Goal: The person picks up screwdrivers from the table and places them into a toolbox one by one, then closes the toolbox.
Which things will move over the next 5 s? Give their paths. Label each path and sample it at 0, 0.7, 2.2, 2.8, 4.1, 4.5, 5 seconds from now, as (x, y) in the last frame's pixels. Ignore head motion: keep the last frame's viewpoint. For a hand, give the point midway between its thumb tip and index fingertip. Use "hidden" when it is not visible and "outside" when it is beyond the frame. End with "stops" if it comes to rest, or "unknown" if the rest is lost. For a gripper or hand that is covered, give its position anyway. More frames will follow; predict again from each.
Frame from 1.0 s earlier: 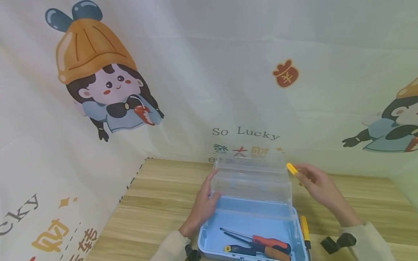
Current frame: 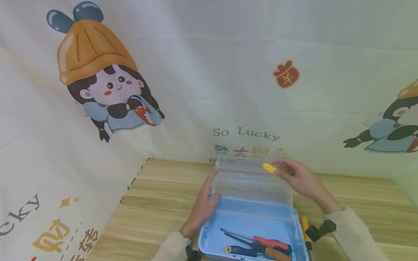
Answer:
small yellow-handled screwdriver: (274, 170) (263, 170) (253, 176) (253, 177) (259, 180) stops
right hand: (264, 166) (254, 166) (245, 172) (245, 173) (265, 167) (276, 171) (291, 181)

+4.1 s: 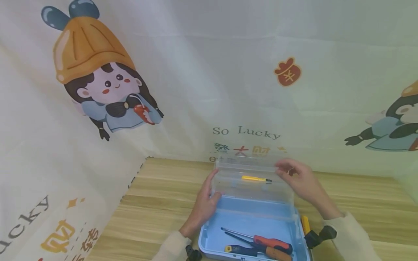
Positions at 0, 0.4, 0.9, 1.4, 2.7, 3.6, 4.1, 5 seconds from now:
right hand: (265, 166) (276, 170) (291, 179) (300, 192) (298, 211) (291, 212) stops

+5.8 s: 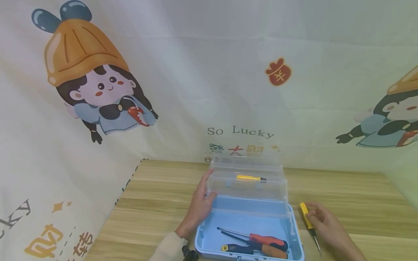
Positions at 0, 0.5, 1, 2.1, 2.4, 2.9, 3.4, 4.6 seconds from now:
yellow screwdriver with black collar: (309, 224) (311, 221) (312, 216) (308, 190) (303, 184) (299, 180) (297, 175) (282, 168)
right hand: (294, 204) (295, 201) (294, 195) (294, 180) (290, 175) (287, 171) (284, 167) (270, 161)

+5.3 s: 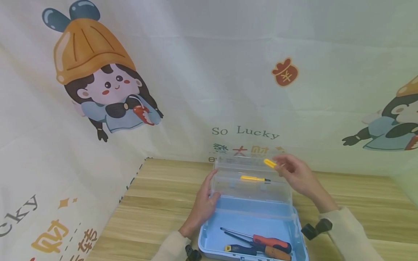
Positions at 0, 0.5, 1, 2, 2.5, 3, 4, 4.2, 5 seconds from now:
yellow screwdriver with black collar: (276, 167) (270, 166) (265, 166) (258, 168) (256, 168) (254, 171) (254, 174) (253, 174) (260, 174)
right hand: (264, 161) (259, 162) (255, 162) (248, 163) (246, 164) (244, 166) (244, 168) (245, 168) (263, 166)

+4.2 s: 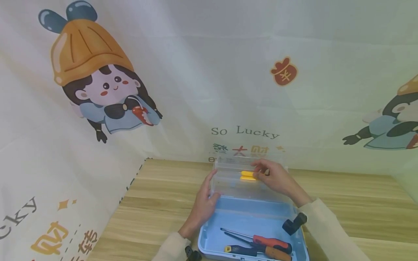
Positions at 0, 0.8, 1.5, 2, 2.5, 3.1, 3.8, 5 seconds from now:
right hand: (245, 168) (263, 166) (288, 177) (293, 191) (293, 202) (291, 211) (288, 216) (292, 212)

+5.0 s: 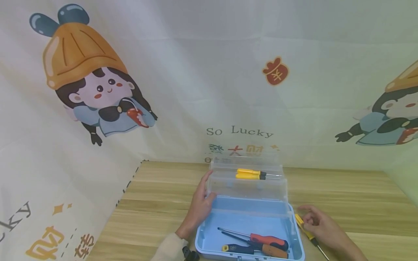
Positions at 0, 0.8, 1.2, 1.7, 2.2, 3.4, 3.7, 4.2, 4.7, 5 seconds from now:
yellow flathead screwdriver with black collar: (308, 234) (310, 231) (310, 228) (311, 224) (313, 218) (305, 197) (301, 193) (294, 184) (287, 177) (283, 174)
right hand: (288, 210) (291, 207) (293, 205) (295, 200) (294, 196) (291, 186) (288, 182) (281, 172) (274, 168) (271, 165)

